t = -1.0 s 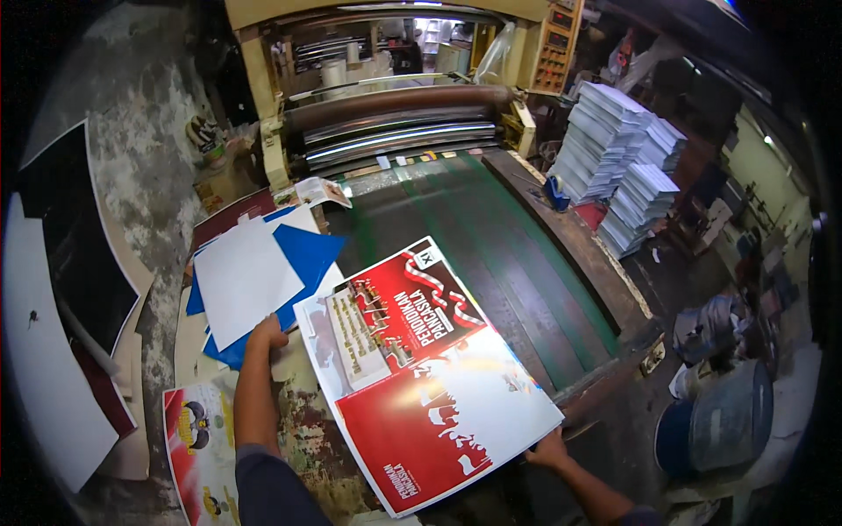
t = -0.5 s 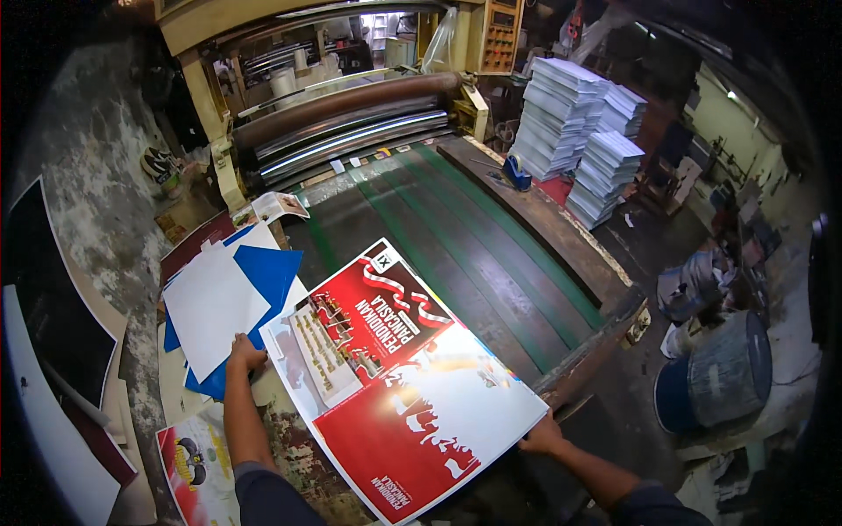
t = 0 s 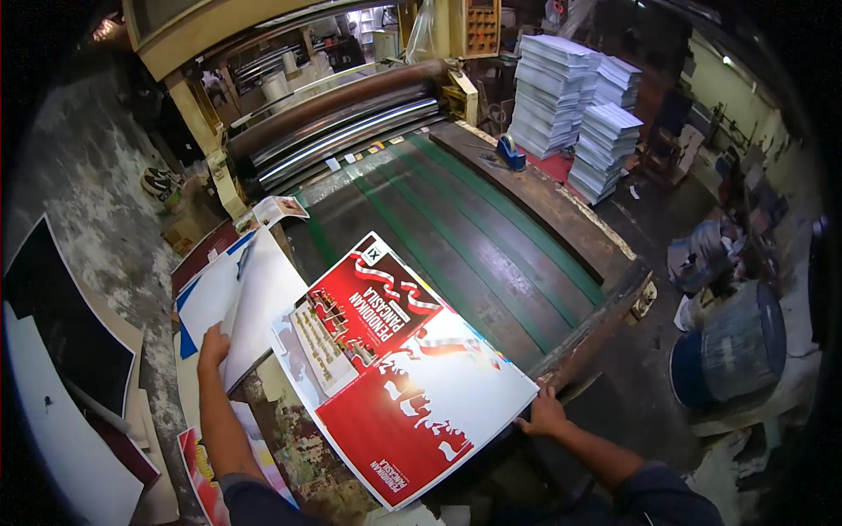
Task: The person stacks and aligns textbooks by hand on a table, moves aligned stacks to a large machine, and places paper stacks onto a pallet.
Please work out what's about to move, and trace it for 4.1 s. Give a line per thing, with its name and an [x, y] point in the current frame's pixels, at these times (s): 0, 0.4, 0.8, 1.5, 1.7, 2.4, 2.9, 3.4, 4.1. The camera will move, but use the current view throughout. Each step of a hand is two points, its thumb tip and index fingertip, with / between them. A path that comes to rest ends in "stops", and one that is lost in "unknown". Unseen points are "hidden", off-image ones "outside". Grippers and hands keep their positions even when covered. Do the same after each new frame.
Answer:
blue and white cover sheets: [255, 305] [294, 296] [365, 365] [328, 325] stops
left hand: [221, 335]/[222, 322] [295, 408]/[300, 371] [322, 386]/[264, 365] [596, 403]/[572, 383] [651, 412]/[647, 393] [647, 397]/[634, 397] [675, 290]/[666, 292] [644, 292]/[639, 303] [595, 204]/[591, 216]
right hand: [515, 422]/[532, 384] [515, 422]/[534, 386] [521, 419]/[524, 390] [633, 502]/[632, 505] [644, 497]/[640, 501] [668, 451]/[666, 453] [700, 375]/[698, 380] [707, 319]/[707, 323] [638, 195]/[637, 199]

